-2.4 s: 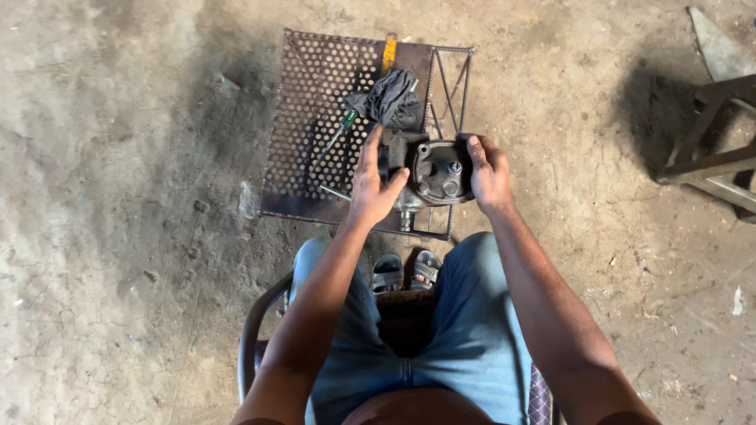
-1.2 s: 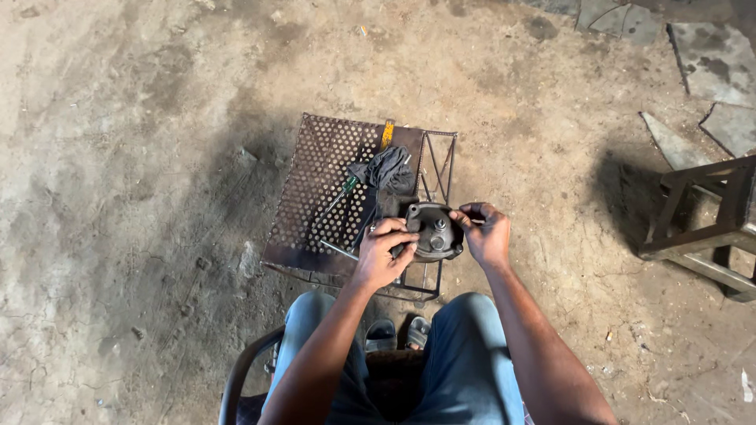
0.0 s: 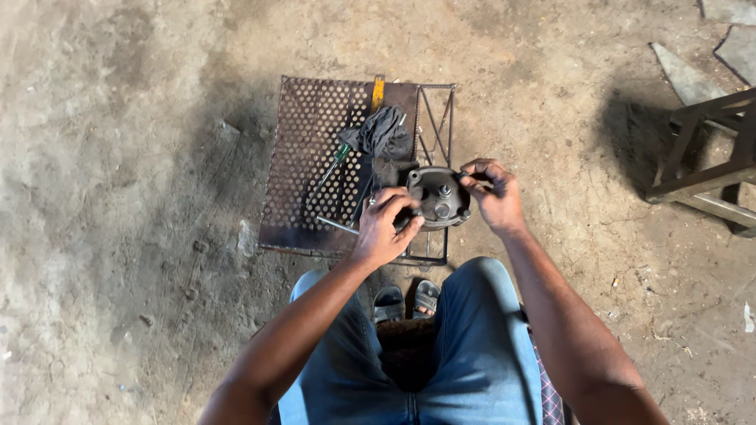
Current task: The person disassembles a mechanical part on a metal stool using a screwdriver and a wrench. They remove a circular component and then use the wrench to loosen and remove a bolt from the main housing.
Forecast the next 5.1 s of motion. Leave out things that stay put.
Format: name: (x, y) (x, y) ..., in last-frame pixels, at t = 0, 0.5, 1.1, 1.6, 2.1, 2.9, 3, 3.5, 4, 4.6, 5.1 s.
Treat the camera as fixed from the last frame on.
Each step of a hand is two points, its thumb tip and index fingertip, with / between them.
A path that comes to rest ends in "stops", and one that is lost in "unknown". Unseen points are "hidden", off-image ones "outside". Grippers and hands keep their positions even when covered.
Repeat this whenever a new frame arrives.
left hand: (420, 219)/(413, 207) (418, 220)/(418, 209) (421, 219)/(415, 208) (425, 219)/(418, 203) (424, 224)/(420, 192) stops
right hand: (461, 182)/(465, 173) (460, 184)/(469, 174) (465, 181)/(466, 169) (458, 183)/(464, 168) (443, 196)/(452, 178) (447, 203)/(449, 180) (450, 203)/(446, 176) (448, 200)/(451, 175) (444, 208)/(440, 176) (443, 200)/(445, 171) (444, 200)/(450, 173)

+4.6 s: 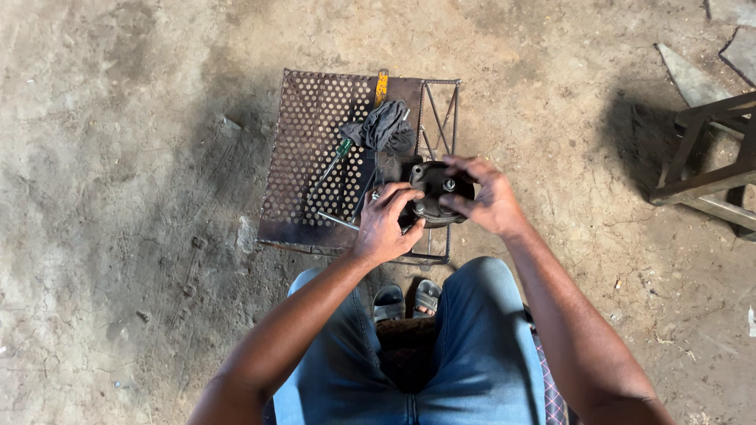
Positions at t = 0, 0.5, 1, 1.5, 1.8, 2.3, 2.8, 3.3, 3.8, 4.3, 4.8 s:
right hand: (442, 200)/(445, 171) (444, 200)/(450, 172) (440, 211)/(438, 176) (441, 202)/(444, 167) (444, 206)/(442, 166) (443, 197)/(449, 164) (455, 200)/(447, 165) (481, 172)/(478, 165) (466, 176)/(465, 164) (465, 182)/(468, 168) (465, 185)/(472, 170)

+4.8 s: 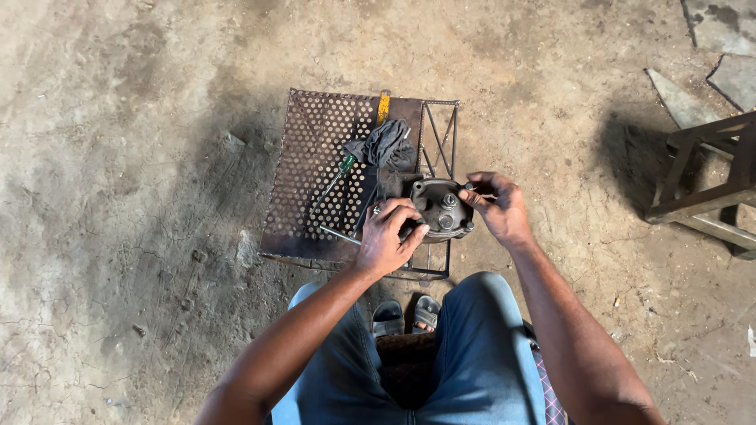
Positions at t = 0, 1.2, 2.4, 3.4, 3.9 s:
right hand: (464, 196)/(470, 181) (463, 192)/(471, 183) (463, 191)/(472, 182) (470, 195)/(470, 175) (437, 237)/(471, 191)

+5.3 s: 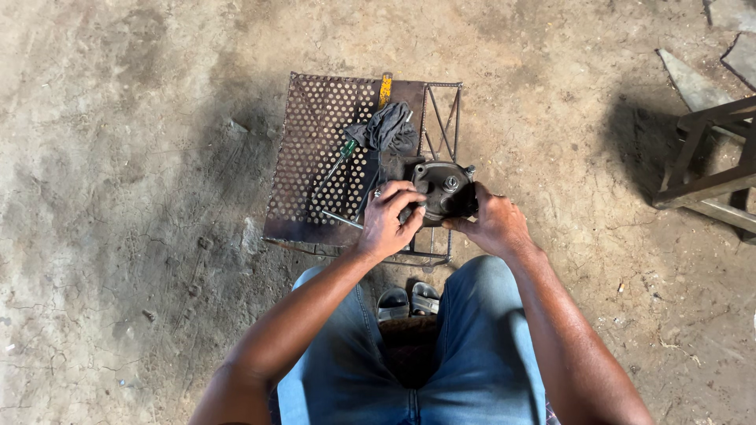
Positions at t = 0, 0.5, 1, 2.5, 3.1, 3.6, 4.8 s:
short steel hex bolt: (422, 204) (423, 204) (423, 202) (410, 185) (348, 170) (337, 186) hidden
left hand: (423, 209)/(420, 199) (427, 209)/(417, 199) (426, 213)/(421, 193) (417, 191)/(407, 179) (346, 162)/(349, 160) (338, 192)/(342, 181) (446, 177)/(437, 168)

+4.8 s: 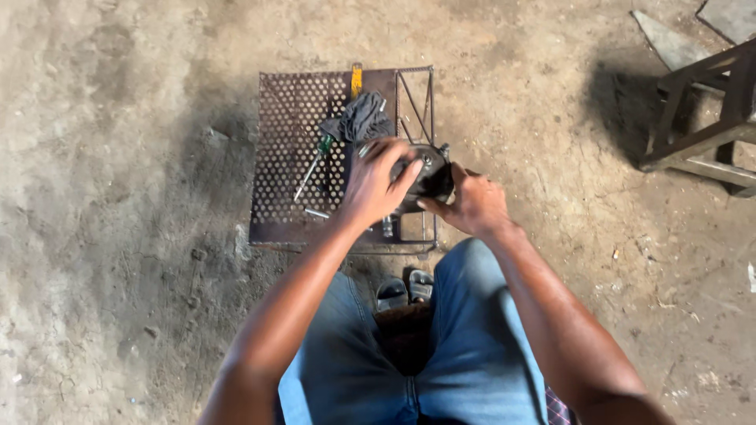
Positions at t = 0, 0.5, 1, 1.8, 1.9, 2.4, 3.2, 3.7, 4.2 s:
short steel hex bolt: (444, 148) (447, 149) (446, 151) (446, 150) (445, 149) (440, 134) (318, 181) (311, 186) hidden
left hand: (418, 163)/(409, 155) (442, 151)/(448, 146) (445, 151)/(444, 145) (442, 160)/(447, 145) (442, 159)/(444, 145) (444, 143)/(442, 128) (319, 182)/(321, 178) (314, 185)/(316, 182) (345, 176)/(336, 162)
right hand: (424, 204)/(451, 174) (420, 204)/(451, 181) (421, 204)/(451, 182) (421, 205)/(449, 183) (421, 205)/(449, 184) (420, 210)/(448, 187) (426, 207)/(447, 180) (425, 207)/(453, 184) (440, 201)/(450, 171)

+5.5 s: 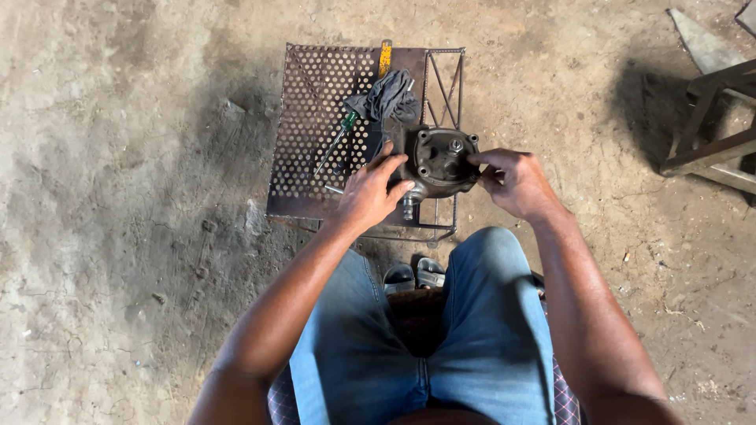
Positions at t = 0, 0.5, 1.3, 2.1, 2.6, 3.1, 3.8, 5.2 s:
right hand: (480, 179)/(469, 158) (470, 185)/(467, 172) (468, 185)/(473, 164) (468, 184)/(479, 173) (468, 184)/(471, 171) (467, 190)/(473, 170) (470, 188)/(472, 172) (476, 189)/(465, 164)

